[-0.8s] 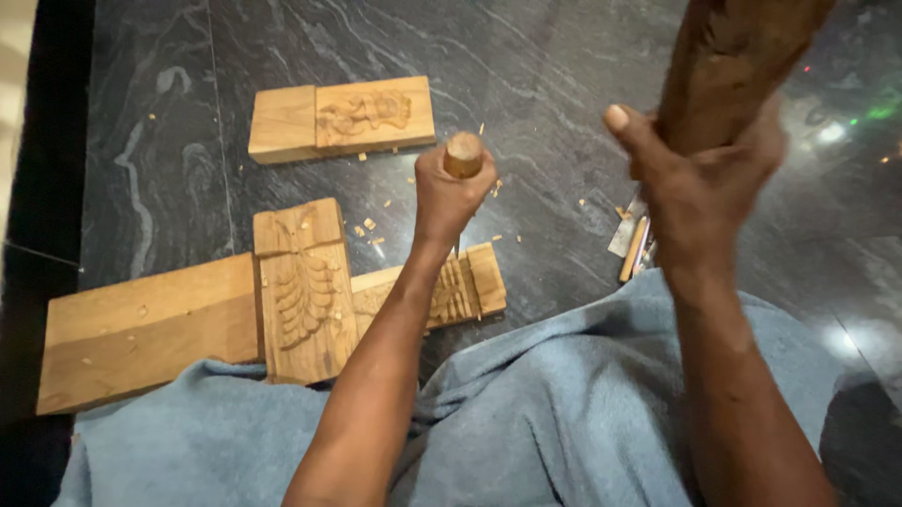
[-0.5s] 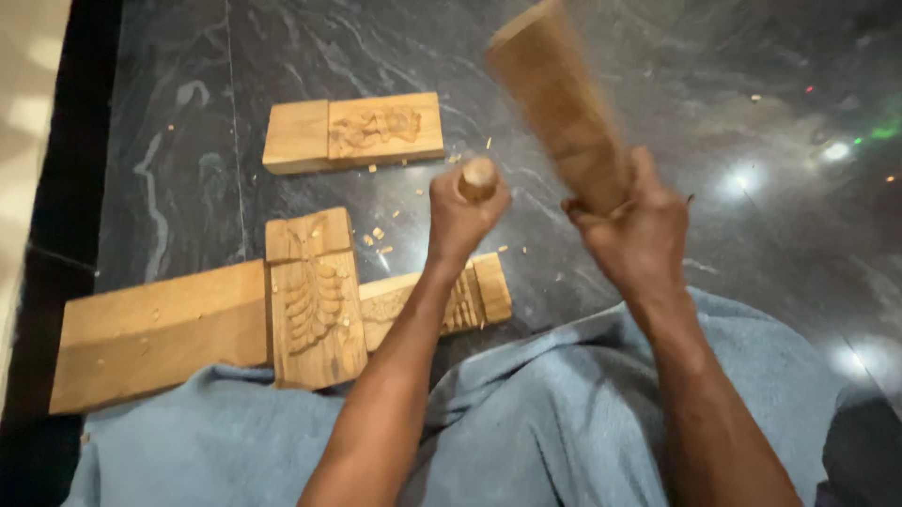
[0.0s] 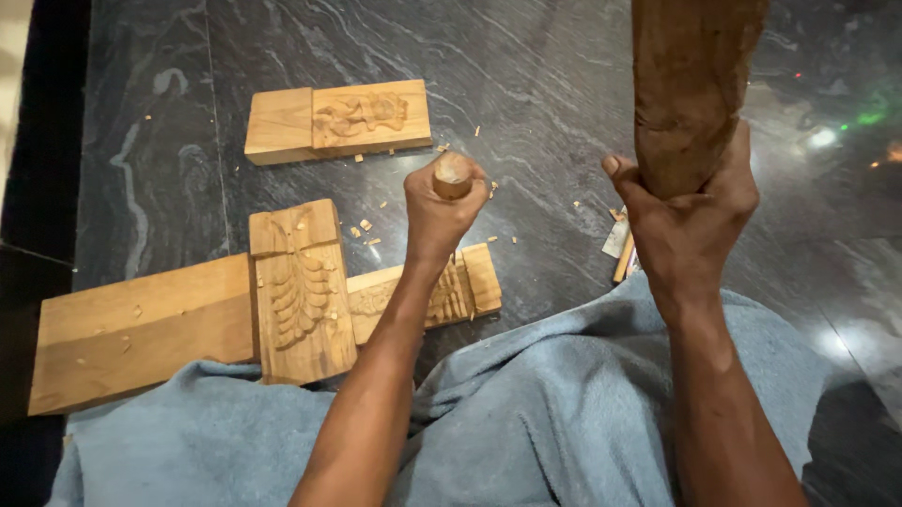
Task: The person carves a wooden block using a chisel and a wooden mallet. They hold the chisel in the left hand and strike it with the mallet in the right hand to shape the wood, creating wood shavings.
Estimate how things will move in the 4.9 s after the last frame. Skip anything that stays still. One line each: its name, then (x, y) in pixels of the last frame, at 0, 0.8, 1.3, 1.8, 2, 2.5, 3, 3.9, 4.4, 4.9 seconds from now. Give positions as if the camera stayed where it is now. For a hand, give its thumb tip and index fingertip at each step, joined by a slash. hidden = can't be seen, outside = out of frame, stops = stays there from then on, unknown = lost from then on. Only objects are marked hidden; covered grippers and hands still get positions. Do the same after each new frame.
wooden-handled chisel: (452, 179) (470, 197) (470, 202) (458, 186) (464, 191) (476, 204) (480, 208) (402, 247) stops
wooden block mallet: (693, 85) (509, 152) (605, 98) (740, 91) (755, 97) (669, 108) (670, 114) (704, 144) (698, 148) (691, 148)
left hand: (482, 180)/(480, 181) (496, 198)/(496, 191) (497, 206)/(495, 203) (489, 190)/(487, 189) (492, 195)/(492, 190) (505, 209)/(503, 201) (506, 214)/(504, 209) (444, 222)/(442, 222) (449, 224)/(449, 226) (450, 227)/(450, 227)
right hand: (611, 164)/(676, 140) (572, 201)/(591, 183) (592, 181)/(637, 172) (637, 156)/(708, 130) (639, 150)/(706, 128) (627, 189)/(680, 156) (613, 198)/(650, 180) (620, 229)/(662, 212) (620, 232)/(664, 213) (617, 238)/(667, 206)

